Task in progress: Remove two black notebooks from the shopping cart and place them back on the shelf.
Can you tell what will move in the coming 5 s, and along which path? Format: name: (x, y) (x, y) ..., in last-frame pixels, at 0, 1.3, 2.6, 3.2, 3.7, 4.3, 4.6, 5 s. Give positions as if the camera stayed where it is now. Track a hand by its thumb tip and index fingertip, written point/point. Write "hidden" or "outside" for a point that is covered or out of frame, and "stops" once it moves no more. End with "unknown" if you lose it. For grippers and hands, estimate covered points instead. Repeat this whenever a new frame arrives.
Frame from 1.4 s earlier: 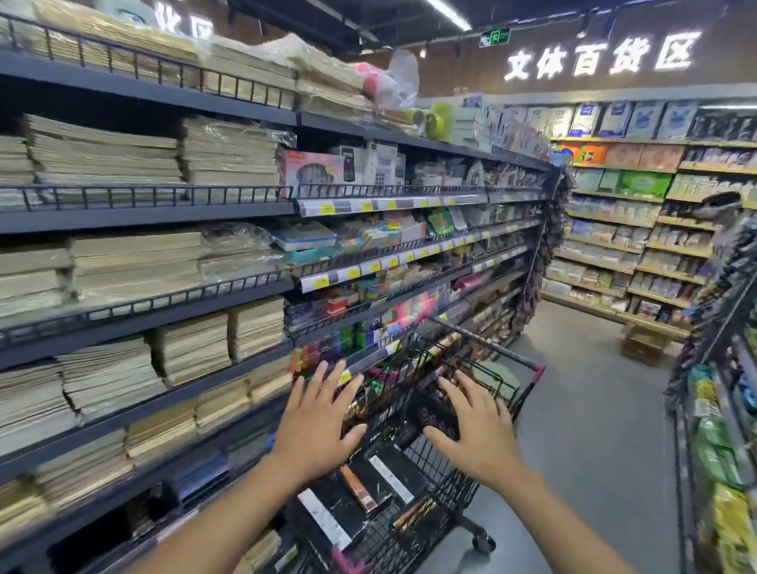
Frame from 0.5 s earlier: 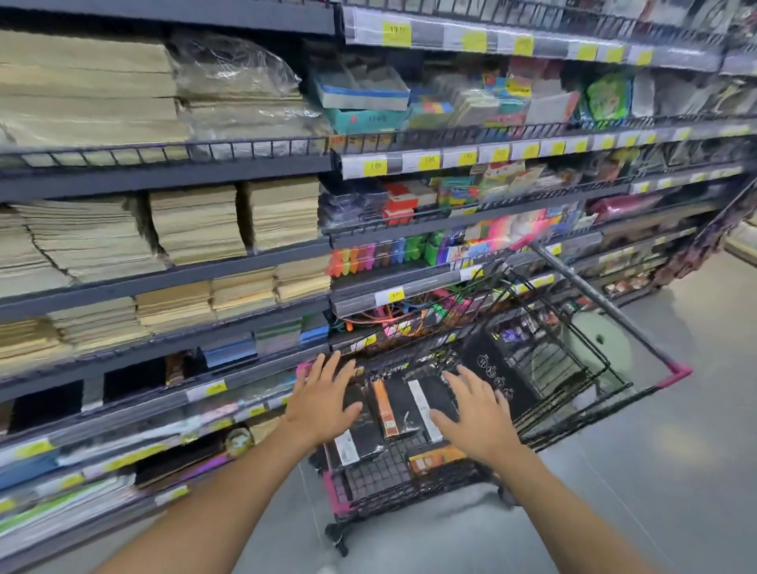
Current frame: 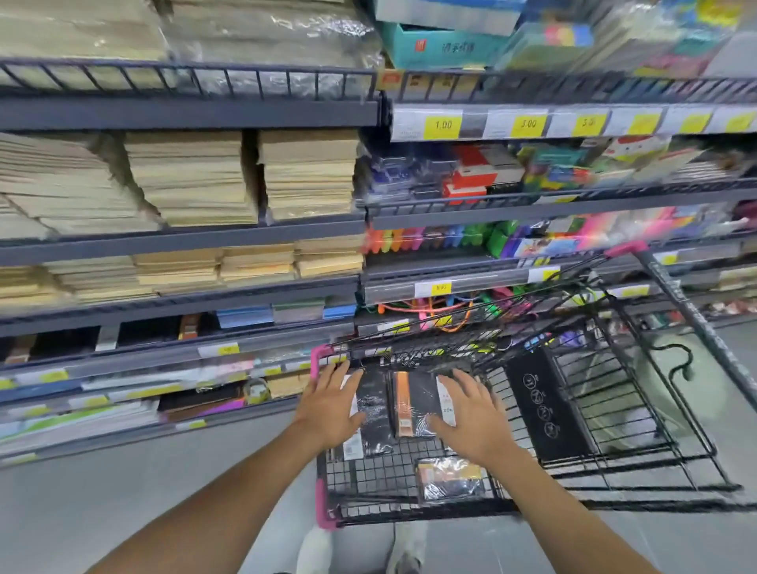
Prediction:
black notebook with white band: (368, 417) (365, 412) (372, 406) (248, 413) (234, 453) (253, 440) (255, 431) (216, 446)
black notebook with white band: hidden hidden (366, 362) (366, 362) (347, 374) (376, 367) (407, 357) (372, 371)
left hand: (365, 409)/(358, 364) (372, 431)/(326, 410) (367, 410)/(354, 401) (249, 425)/(245, 421) (232, 462)/(228, 456) (247, 451)/(243, 447) (251, 446)/(246, 446) (206, 482)/(197, 467)
right hand: (427, 412)/(440, 373) (410, 420)/(412, 405) (413, 416)/(416, 396) (381, 417)/(391, 409) (367, 412)/(373, 416) (385, 399)/(394, 391) (403, 381)/(407, 374) (381, 366)/(375, 356)

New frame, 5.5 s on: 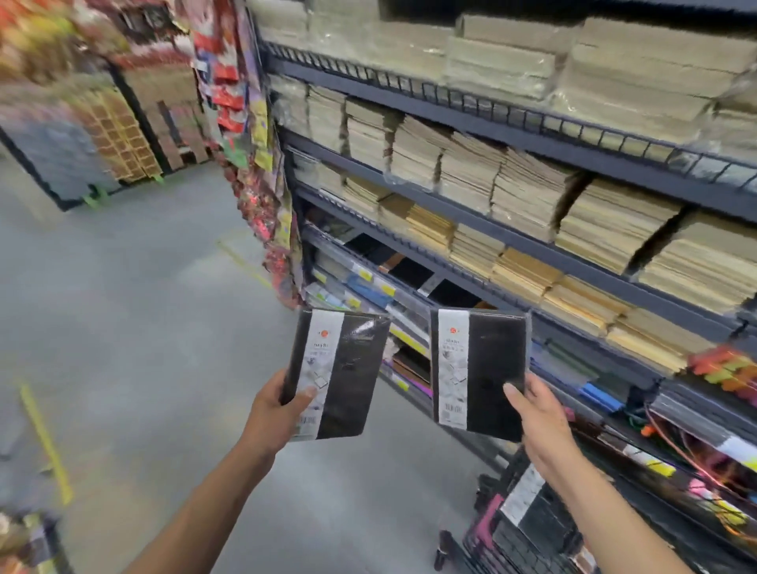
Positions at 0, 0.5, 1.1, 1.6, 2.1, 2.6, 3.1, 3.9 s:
black notebook with white band: (336, 374) (175, 352) (158, 260) (195, 205) (227, 175) (264, 179) (298, 235) (335, 235)
black notebook with white band: (479, 373) (291, 316) (239, 225) (256, 184) (266, 165) (298, 176) (327, 244) (344, 273)
left hand: (312, 390)/(314, 372) (160, 374)/(160, 353) (146, 280)/(144, 266) (184, 220)/(186, 209) (216, 183)/(223, 174) (256, 185)/(262, 172) (289, 237)/(294, 228) (329, 230)/(329, 231)
right hand: (506, 386)/(504, 368) (344, 321)/(338, 307) (280, 241)/(275, 232) (292, 208)/(292, 199) (309, 201)/(312, 195) (332, 205)/(340, 199) (350, 260)/(354, 252) (361, 285)/(366, 277)

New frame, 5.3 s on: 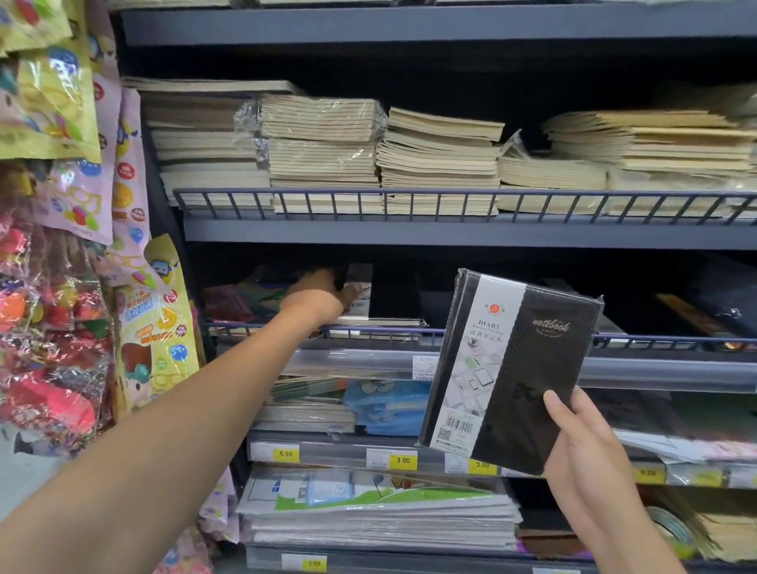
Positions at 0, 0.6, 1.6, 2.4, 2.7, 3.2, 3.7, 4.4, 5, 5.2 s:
black notebook with white band: (511, 372) (434, 379) (368, 285) (363, 276) (363, 276) (363, 276) (363, 276) (363, 276) (363, 276) hidden
left hand: (361, 283)/(338, 283) (339, 346)/(338, 310) (335, 358)/(331, 311) (334, 345)/(324, 303) (340, 357)/(322, 305) (325, 359)/(325, 300) (281, 241)/(283, 199) unknown
right hand: (547, 390)/(531, 366) (488, 375)/(486, 367) (380, 282)/(419, 274) (409, 286)/(419, 289) (440, 348)/(437, 332) (440, 352)/(437, 329) (438, 224)/(456, 217) unknown

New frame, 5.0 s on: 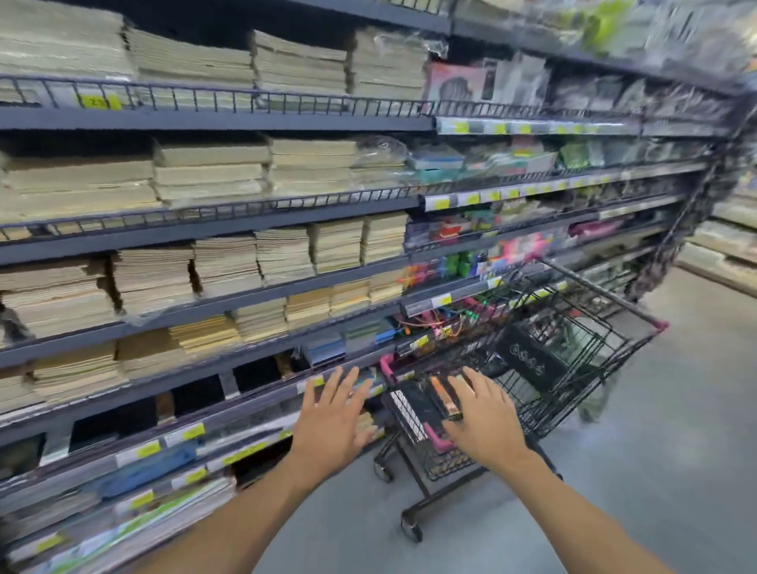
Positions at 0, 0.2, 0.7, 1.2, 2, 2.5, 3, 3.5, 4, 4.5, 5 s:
black notebook with white band: (416, 411) (416, 411) (416, 411) (416, 411) (416, 411) (419, 409) (425, 404) (425, 376) (375, 374) (360, 419) (361, 420)
black notebook with white band: hidden hidden hidden hidden hidden hidden (421, 368) (421, 368) (421, 368) (415, 399) (412, 395)
left hand: (375, 429)/(364, 394) (426, 402)/(415, 362) (453, 344)/(441, 319) (449, 340)/(432, 323) (429, 397)/(405, 391) (427, 411)/(396, 398) (426, 398)/(415, 403) (423, 370)/(416, 371) (377, 373)/(375, 369) (359, 415)/(357, 413) (359, 417)/(357, 413)
right hand: (441, 418)/(451, 375) (484, 408)/(492, 370) (496, 354)/(499, 328) (477, 336)/(472, 319) (464, 370)/(457, 362) (462, 382)/(458, 378) (464, 386)/(458, 376) (465, 375)/(459, 368) (441, 385)/(437, 378) (420, 404)/(426, 398) (416, 398)/(421, 399)

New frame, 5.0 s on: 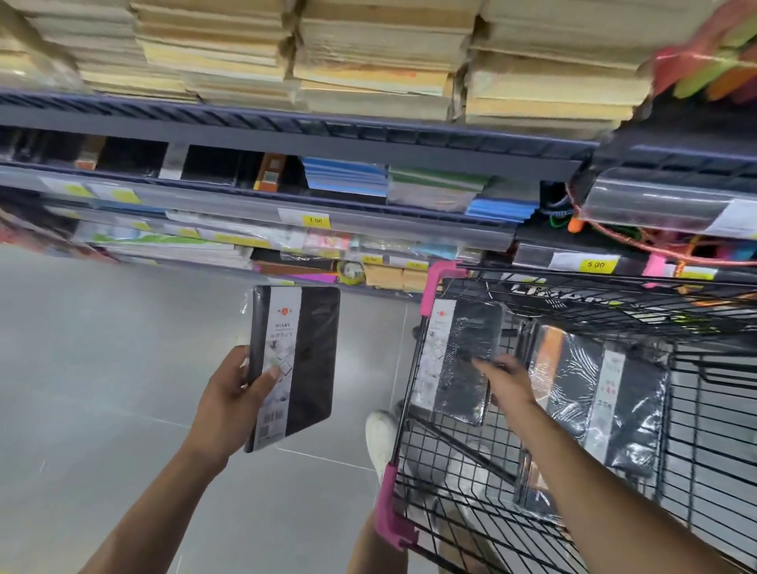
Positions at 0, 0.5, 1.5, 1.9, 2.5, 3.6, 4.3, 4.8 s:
black notebook with white band: (293, 363) (302, 357) (253, 421) outside outside outside outside outside
black notebook with white band: (457, 360) (466, 371) (713, 481) outside outside outside outside outside
left hand: (278, 367)/(276, 360) (278, 363)/(279, 355) (138, 560)/(145, 521) outside outside outside outside outside
right hand: (469, 361)/(482, 364) (476, 387)/(512, 368) (732, 545)/(750, 453) outside outside outside outside outside

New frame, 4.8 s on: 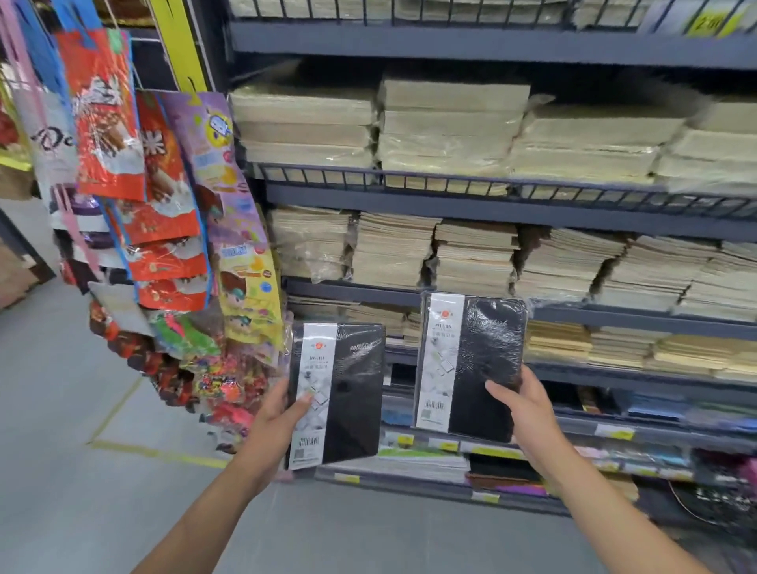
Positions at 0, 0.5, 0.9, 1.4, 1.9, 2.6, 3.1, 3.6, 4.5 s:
black notebook with white band: (336, 394) (349, 420) (350, 436) (349, 454) (345, 466) (346, 462) (376, 398) (397, 368) (396, 360)
black notebook with white band: (470, 367) (446, 398) (434, 424) (417, 407) (400, 356) (399, 354) (418, 376) hidden hidden
left hand: (311, 395)/(313, 371) (332, 417)/(332, 402) (336, 436)/(338, 423) (341, 451)/(338, 434) (330, 464)/(331, 447) (331, 459)/(335, 446) (358, 390)/(363, 394) (374, 361)/(383, 364) (390, 353)/(370, 349)
right hand: (479, 375)/(498, 354) (455, 418)/(460, 388) (435, 438)/(443, 417) (427, 409)/(427, 398) (405, 356)/(413, 351) (417, 350)/(431, 348) (429, 412)/(437, 391) (434, 418)/(440, 390) (434, 418)/(440, 390)

